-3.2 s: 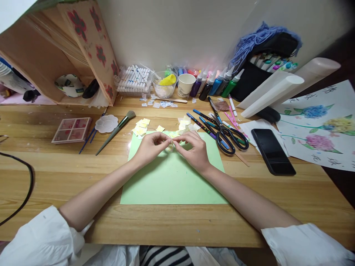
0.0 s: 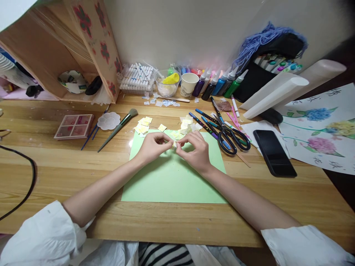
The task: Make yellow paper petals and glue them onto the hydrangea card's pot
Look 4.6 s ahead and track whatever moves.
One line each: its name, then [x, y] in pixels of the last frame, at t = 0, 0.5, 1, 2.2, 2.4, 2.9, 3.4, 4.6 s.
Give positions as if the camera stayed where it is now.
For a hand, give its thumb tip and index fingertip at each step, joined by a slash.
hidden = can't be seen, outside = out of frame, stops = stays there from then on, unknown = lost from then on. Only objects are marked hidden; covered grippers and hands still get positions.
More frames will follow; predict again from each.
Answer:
left hand: [174, 143]/[173, 145] [176, 144]/[172, 146] [175, 144]/[172, 147] [168, 137]/[166, 140] [172, 137]/[171, 140] [170, 147]/[170, 146] [169, 146]/[169, 147] [175, 142]/[173, 143]
right hand: [179, 144]/[179, 147] [178, 144]/[176, 146] [178, 144]/[178, 145] [197, 129]/[196, 123] [175, 142]/[175, 135] [193, 133]/[196, 121] [188, 136]/[189, 129] [177, 143]/[178, 144]

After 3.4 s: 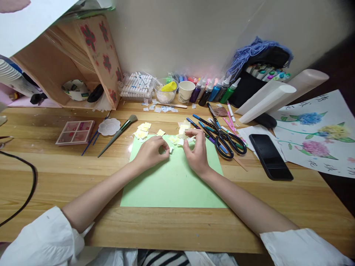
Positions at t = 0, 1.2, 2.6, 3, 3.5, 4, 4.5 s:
small pale yellow paper square: [171, 150] [173, 146] [172, 144] [171, 143] [173, 142] stops
left hand: [168, 151]/[168, 152] [173, 146]/[171, 148] [173, 145]/[171, 147] [171, 146]/[169, 146] [173, 143]/[171, 144] [172, 141]/[170, 147] [173, 143]/[172, 145]
right hand: [186, 141]/[186, 134] [175, 148]/[176, 148] [175, 147]/[170, 143] [174, 145]/[173, 146] [176, 144]/[177, 146] stops

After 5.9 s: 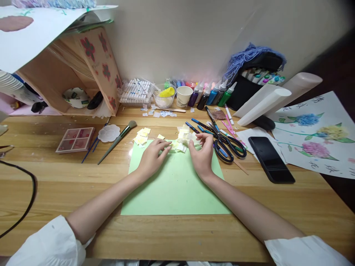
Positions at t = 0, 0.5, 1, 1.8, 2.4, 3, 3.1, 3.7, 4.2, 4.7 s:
small yellow paper square: [161, 137] [162, 138] [172, 149] [173, 153] [169, 152] [177, 149] [176, 151] hidden hidden hidden
left hand: [169, 147]/[172, 144] [161, 141]/[160, 142] [172, 149]/[171, 151] [172, 154]/[172, 155] [166, 152]/[166, 153] [174, 150]/[173, 147] [174, 150]/[173, 151] [144, 133]/[144, 130] [143, 138]/[145, 140] [157, 146]/[159, 141]
right hand: [192, 141]/[197, 137] [185, 146]/[185, 143] [175, 151]/[175, 151] [176, 153]/[178, 157] [182, 149]/[184, 151] [180, 148]/[182, 151] [180, 150]/[182, 152] [186, 143]/[185, 140] [186, 146]/[182, 145] [194, 141]/[193, 140]

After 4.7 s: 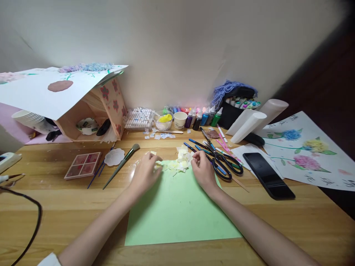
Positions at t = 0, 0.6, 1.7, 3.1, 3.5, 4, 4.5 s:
left hand: [160, 168]/[162, 163] [157, 168]/[159, 162] [160, 173]/[157, 167] [165, 174]/[165, 177] stops
right hand: [193, 161]/[193, 160] [186, 151]/[181, 154] [169, 173]/[165, 171] [171, 178]/[166, 177] stops

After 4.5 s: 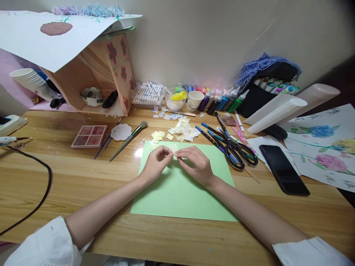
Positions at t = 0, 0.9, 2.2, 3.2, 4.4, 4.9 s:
left hand: [175, 153]/[172, 156] [174, 154]/[172, 156] [178, 155]/[176, 157] [180, 158]/[177, 159] [179, 160]/[176, 161] [177, 159]/[175, 159]

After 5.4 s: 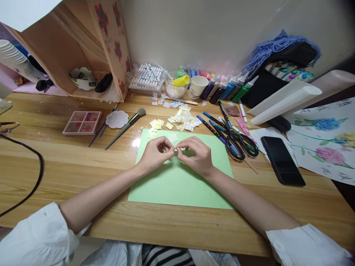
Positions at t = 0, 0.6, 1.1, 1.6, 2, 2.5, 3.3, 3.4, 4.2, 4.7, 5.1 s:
small pale yellow paper square: [175, 150] [176, 149] [175, 149] [175, 148] [177, 149] [179, 146] [175, 146] [176, 146] [177, 145] [175, 137] [175, 137]
left hand: [176, 150]/[173, 150] [177, 149]/[174, 150] [175, 149]/[173, 150] [176, 150]/[173, 151] [175, 151]/[171, 151] [179, 147]/[173, 148] [173, 148]/[172, 149] [172, 147]/[171, 148] [176, 146]/[175, 149] [168, 138]/[166, 142] [172, 139]/[169, 140]
right hand: [179, 149]/[177, 150] [179, 149]/[177, 150] [179, 149]/[177, 149] [177, 150]/[176, 150] [182, 146]/[181, 147] [182, 145]/[183, 147] [185, 142]/[186, 144] [185, 141]/[186, 143] [180, 142]/[177, 137] [191, 135]/[187, 129] [187, 138]/[183, 137]

